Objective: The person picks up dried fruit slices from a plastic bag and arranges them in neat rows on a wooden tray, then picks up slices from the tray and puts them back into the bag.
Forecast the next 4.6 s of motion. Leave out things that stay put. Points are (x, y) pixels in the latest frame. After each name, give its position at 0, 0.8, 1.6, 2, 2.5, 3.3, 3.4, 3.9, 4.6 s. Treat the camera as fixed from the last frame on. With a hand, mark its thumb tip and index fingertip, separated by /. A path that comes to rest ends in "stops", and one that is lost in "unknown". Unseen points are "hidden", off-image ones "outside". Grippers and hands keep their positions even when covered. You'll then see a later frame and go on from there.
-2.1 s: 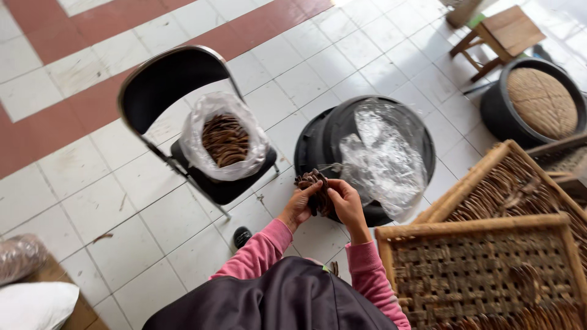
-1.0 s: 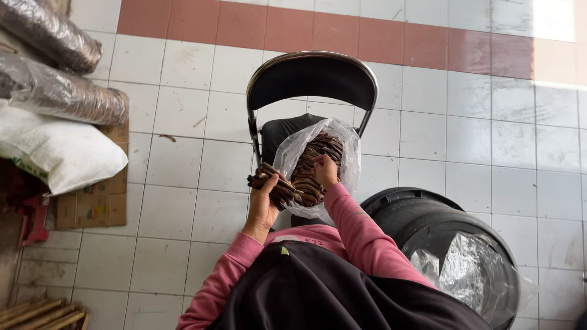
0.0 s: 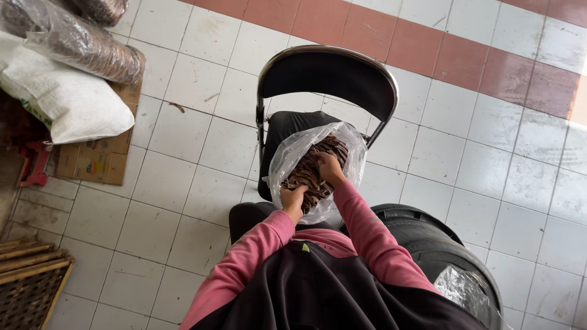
bunch of dried fruit slices: (296, 184) (298, 181) (298, 179) (299, 179) (300, 179) stops
left hand: (305, 185)/(295, 180) (308, 178)/(297, 178) (306, 171)/(302, 179) (304, 172)/(294, 178) (307, 175)/(306, 176) (316, 174)/(309, 178) (315, 173)/(309, 176) (307, 170)/(296, 179) (310, 172)/(304, 174)
right hand: (319, 160)/(316, 153) (326, 165)/(323, 159) (316, 166)/(316, 162) (323, 167)/(322, 161) (318, 172)/(317, 168) (322, 161)/(323, 157) (318, 167)/(316, 161) (324, 166)/(324, 155) (320, 168)/(317, 162)

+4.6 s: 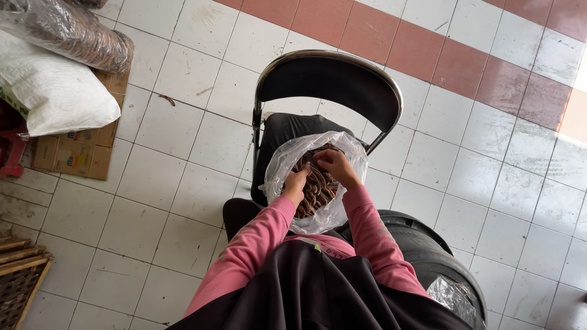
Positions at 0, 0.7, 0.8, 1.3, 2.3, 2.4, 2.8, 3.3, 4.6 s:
left hand: (308, 164)/(302, 166) (309, 165)/(311, 171) (309, 167)/(310, 169) (302, 161)/(308, 163) (309, 167)/(310, 167) (307, 165)/(310, 169) (311, 159)/(315, 165) (310, 160)/(314, 160) (310, 171)/(309, 169)
right hand: (320, 160)/(317, 154) (330, 159)/(328, 152) (330, 160)/(327, 155) (310, 175)/(308, 167) (320, 166)/(321, 160) (325, 159)/(327, 154) (330, 161)/(333, 152) (317, 167)/(319, 158) (335, 145)/(332, 140)

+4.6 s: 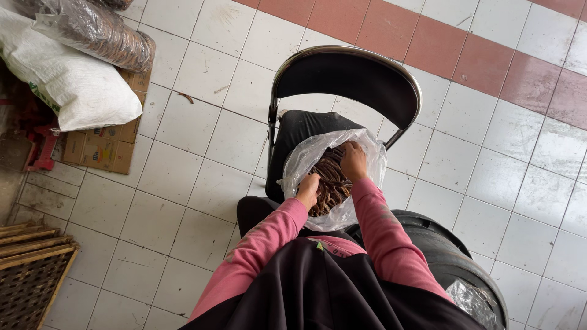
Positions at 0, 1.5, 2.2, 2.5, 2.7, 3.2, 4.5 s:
clear plastic bag of dried fruit slices: (334, 178) (334, 178) (334, 178) (334, 178) (332, 183) (326, 197) (332, 89)
bunch of dried fruit slices: (316, 178) (316, 175) (324, 165) (320, 170) (320, 170) (320, 170) hidden
left hand: (319, 177)/(319, 175) (321, 177)/(314, 173) (329, 160)/(319, 156) (323, 169)/(308, 138) (305, 170)/(289, 141) (303, 170)/(288, 140) outside
right hand: (345, 152)/(343, 146) (337, 167)/(338, 161) (325, 169)/(323, 159) (331, 155)/(331, 149) (325, 153)/(324, 146) (330, 164)/(328, 157) outside

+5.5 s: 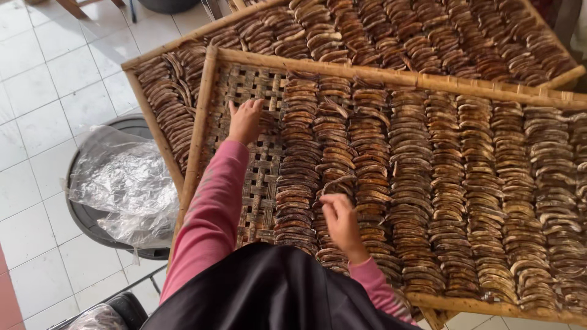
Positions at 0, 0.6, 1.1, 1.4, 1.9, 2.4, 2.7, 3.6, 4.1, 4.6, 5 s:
clear plastic bag of dried fruit slices: (96, 321) (96, 321) (96, 321) (96, 321) (96, 321) (96, 321) (96, 321) (96, 321) (96, 321) outside outside
bunch of dried fruit slices: (264, 121) (277, 106) (298, 84) (295, 89) (300, 78) (298, 89) (285, 78) (142, 325) outside outside outside
left hand: (263, 130)/(264, 106) (282, 111)/(279, 97) (300, 90)/(309, 76) (296, 93)/(306, 83) (304, 83)/(304, 76) (299, 94)/(305, 84) (293, 84)/(286, 72) outside/(127, 305) outside outside outside
right hand: (324, 206)/(321, 200) (344, 122)/(348, 112) (362, 91)/(365, 82) (375, 87)/(377, 85) (366, 119)/(366, 115) (350, 103)/(352, 94) (331, 117)/(342, 104) (142, 322)/(135, 303) outside outside outside

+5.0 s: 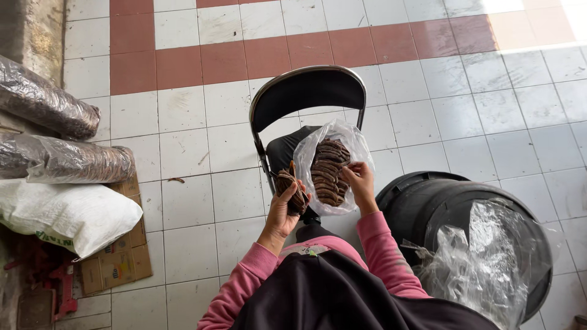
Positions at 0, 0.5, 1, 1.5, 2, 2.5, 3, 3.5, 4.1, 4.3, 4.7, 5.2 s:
clear plastic bag of dried fruit slices: (332, 168) (333, 97) stops
bunch of dried fruit slices: (291, 191) (290, 155) (295, 147) (302, 143) (309, 146) (307, 152) (304, 152) (308, 143) (306, 145) (303, 146) (300, 150) (310, 143)
left hand: (294, 185)/(295, 181) (295, 149)/(292, 147) (300, 142)/(298, 141) (310, 137)/(306, 135) (321, 149)/(307, 143) (320, 154)/(296, 143) (314, 155)/(287, 146) (316, 149)/(292, 132) (319, 149)/(304, 141) (313, 151)/(301, 143) (309, 152)/(296, 148) (318, 148)/(304, 135)
right hand: (345, 167)/(349, 166) (308, 120)/(310, 121) (308, 110)/(308, 108) (306, 120)/(305, 119) (326, 132)/(323, 129) (314, 135)/(313, 130) (310, 146)/(309, 129) (313, 142)/(315, 131) (316, 137)/(307, 140) (312, 144)/(306, 144) (318, 141)/(317, 139) (314, 146)/(314, 130)

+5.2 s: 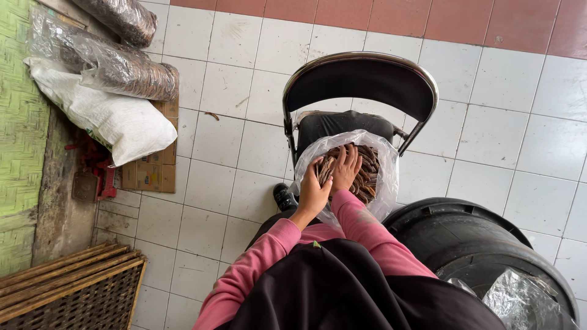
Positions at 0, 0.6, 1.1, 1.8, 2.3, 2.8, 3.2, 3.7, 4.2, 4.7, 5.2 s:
clear plastic bag of dried fruit slices: (348, 177) (348, 177) (348, 177) (348, 177) (348, 186) (358, 186) (350, 192) (350, 191) (347, 195) (336, 184) (342, 182)
bunch of dried fruit slices: (324, 170) (318, 169) (319, 174) (292, 156) (315, 168) (317, 169) (334, 162) (325, 182) hidden hidden hidden
left hand: (331, 178)/(320, 158) (326, 177)/(318, 166) (324, 180)/(318, 169) (312, 168)/(289, 149) (313, 178)/(311, 161) (319, 178)/(314, 161) (338, 170)/(330, 150) (312, 184)/(299, 161) (304, 184)/(300, 166) (308, 182)/(309, 164) (314, 192)/(318, 177)
right hand: (334, 160)/(342, 143) (337, 163)/(331, 160) (328, 172)/(320, 168) (324, 165)/(324, 152) (319, 166)/(332, 152) (325, 160)/(334, 151) (377, 168)/(358, 163) (327, 180)/(328, 169) (321, 193)/(323, 187) (320, 166)/(326, 156) (316, 154)/(325, 143)

